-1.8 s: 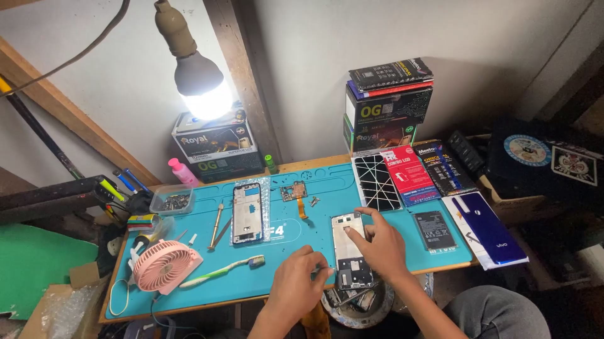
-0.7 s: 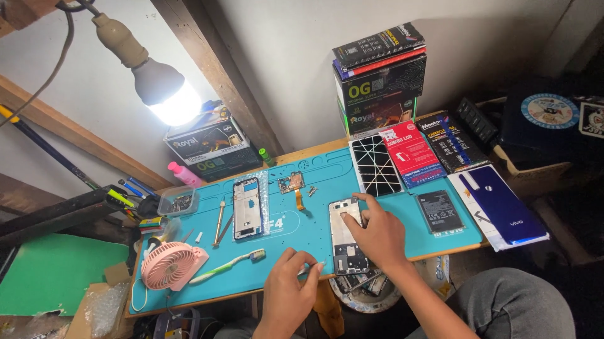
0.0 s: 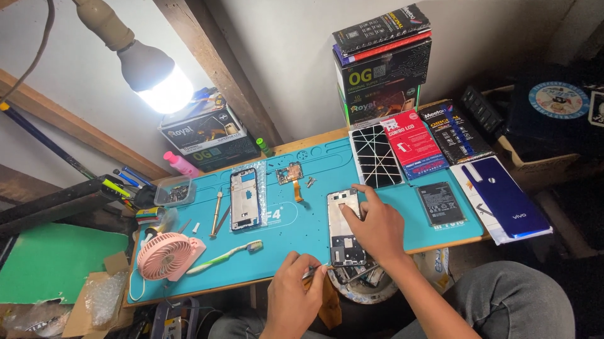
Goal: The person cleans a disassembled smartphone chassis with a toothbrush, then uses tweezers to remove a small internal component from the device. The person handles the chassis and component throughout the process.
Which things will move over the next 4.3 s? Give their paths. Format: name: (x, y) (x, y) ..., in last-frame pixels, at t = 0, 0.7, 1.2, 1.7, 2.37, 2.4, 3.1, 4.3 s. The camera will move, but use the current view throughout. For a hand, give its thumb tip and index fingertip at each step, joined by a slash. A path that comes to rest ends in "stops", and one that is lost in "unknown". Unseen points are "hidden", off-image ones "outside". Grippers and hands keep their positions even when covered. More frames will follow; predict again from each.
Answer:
metal tweezers: (314, 271) (314, 271) (313, 265) (313, 273) (312, 273) (312, 273) (312, 273) (314, 226)
left hand: (324, 265)/(319, 273) (323, 265)/(319, 271) (322, 257)/(318, 265) (323, 265)/(317, 273) (322, 265)/(317, 273) (322, 266)/(317, 273) (322, 266)/(318, 273) (323, 217)/(318, 226)

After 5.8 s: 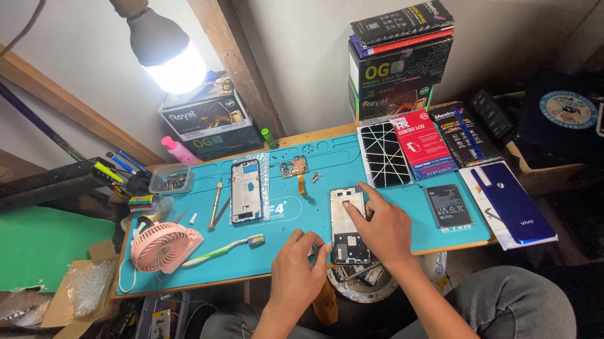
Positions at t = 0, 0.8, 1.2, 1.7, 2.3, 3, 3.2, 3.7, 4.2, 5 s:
metal tweezers: (316, 251) (319, 252) (317, 243) (318, 234) (306, 231) (311, 227) (313, 226) (314, 227) (314, 225) (309, 227)
left hand: (328, 244)/(321, 252) (330, 241)/(325, 253) (327, 232)/(322, 243) (328, 225)/(323, 234) (313, 224)/(317, 230) (320, 220)/(318, 225) stops

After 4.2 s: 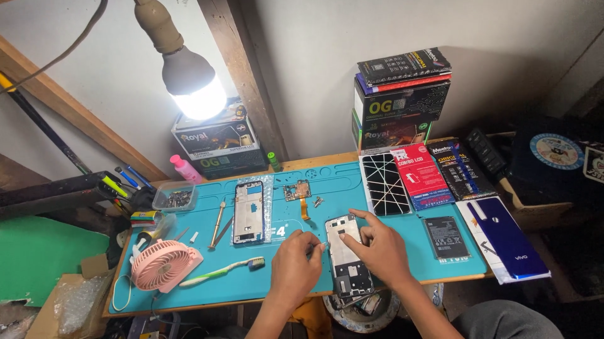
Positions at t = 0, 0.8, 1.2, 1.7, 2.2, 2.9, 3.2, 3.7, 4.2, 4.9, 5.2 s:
metal tweezers: (314, 250) (310, 252) (310, 251) (310, 253) (311, 252) (311, 251) (311, 251) (310, 252) (311, 250) (311, 261) (314, 291)
left hand: (323, 243)/(320, 251) (321, 247)/(319, 253) (321, 246)/(319, 251) (320, 246)/(319, 252) (322, 246)/(320, 253) (322, 244)/(320, 251) (321, 244)/(318, 251) (321, 246)/(318, 254) (321, 245)/(319, 251) (323, 257)/(319, 266) (327, 285)/(324, 291)

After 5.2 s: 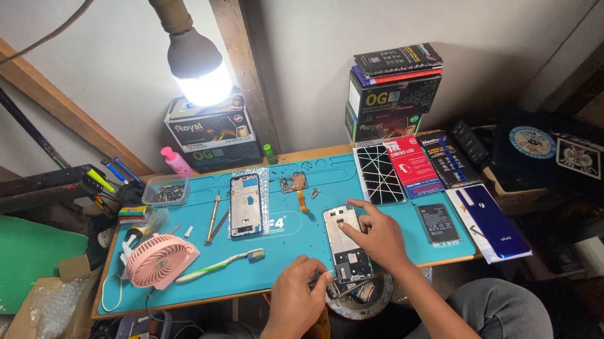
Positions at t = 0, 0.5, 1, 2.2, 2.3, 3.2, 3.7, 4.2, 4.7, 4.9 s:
silver and black phone chassis: (347, 245) (344, 245) (343, 244) (346, 245) (338, 227) (364, 221) stops
metal tweezers: (318, 279) (320, 285) (323, 286) (306, 226) (288, 226) (318, 258) (321, 254) (319, 250) (319, 231) (319, 232)
left hand: (330, 272)/(328, 278) (331, 282)/(328, 292) (337, 280)/(334, 291) (320, 221)/(322, 222) (304, 218)/(309, 220) (325, 252)/(324, 260) (330, 249)/(327, 258) (330, 245)/(327, 253) (329, 223)/(325, 236) (330, 228)/(326, 240)
right hand: (341, 225)/(347, 202) (343, 225)/(347, 201) (344, 224)/(349, 201) (352, 228)/(357, 189) (373, 219)/(374, 190) (380, 224)/(388, 201) (383, 221)/(389, 201) stops

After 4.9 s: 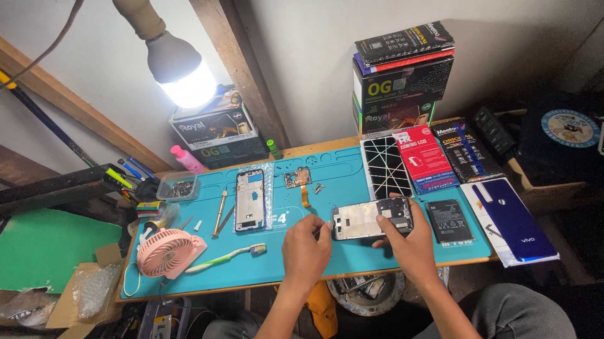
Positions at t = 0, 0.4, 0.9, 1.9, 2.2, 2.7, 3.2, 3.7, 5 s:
silver and black phone chassis: (372, 218) (373, 220) (378, 212) (436, 163) (439, 165) (439, 160) stops
metal tweezers: (318, 229) (234, 264) (211, 251) (227, 246) stops
green and white toothbrush: (226, 258) (226, 258) (232, 253) (231, 251) (231, 249) (230, 249) (232, 250) (231, 247) (298, 278)
patterned bowl of scrap phone parts: (366, 286) (366, 286) (366, 286) (366, 286) (366, 286) (366, 286) (366, 286) (366, 286) (372, 309)
left hand: (329, 225)/(326, 237) (249, 265)/(249, 256) (232, 259)/(230, 247) (233, 255)/(233, 249) (231, 253)/(233, 247) (231, 253)/(232, 247) (232, 256)/(233, 247) (230, 253)/(231, 244) (298, 285)/(305, 273)
right hand: (381, 217)/(388, 196) (379, 219)/(387, 197) (389, 212)/(398, 199) (457, 173)/(452, 165) (481, 168)/(460, 161) (492, 154)/(466, 152) (476, 160)/(474, 158) (367, 303)/(369, 308) (386, 338)/(422, 327)

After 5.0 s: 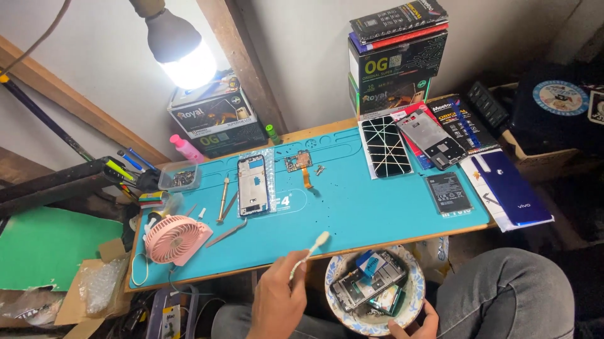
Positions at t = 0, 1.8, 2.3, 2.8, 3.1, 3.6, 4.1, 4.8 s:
green and white toothbrush: (302, 261) (351, 206) (330, 226) (316, 239) (327, 251) (305, 234) (317, 218) (331, 227)
left hand: (303, 267)/(309, 255) (350, 208)/(360, 205) (333, 222)/(345, 223) (319, 239)/(330, 236) (326, 247)/(336, 241) (312, 242)/(319, 229) (322, 224)/(329, 216) (337, 236)/(349, 232)

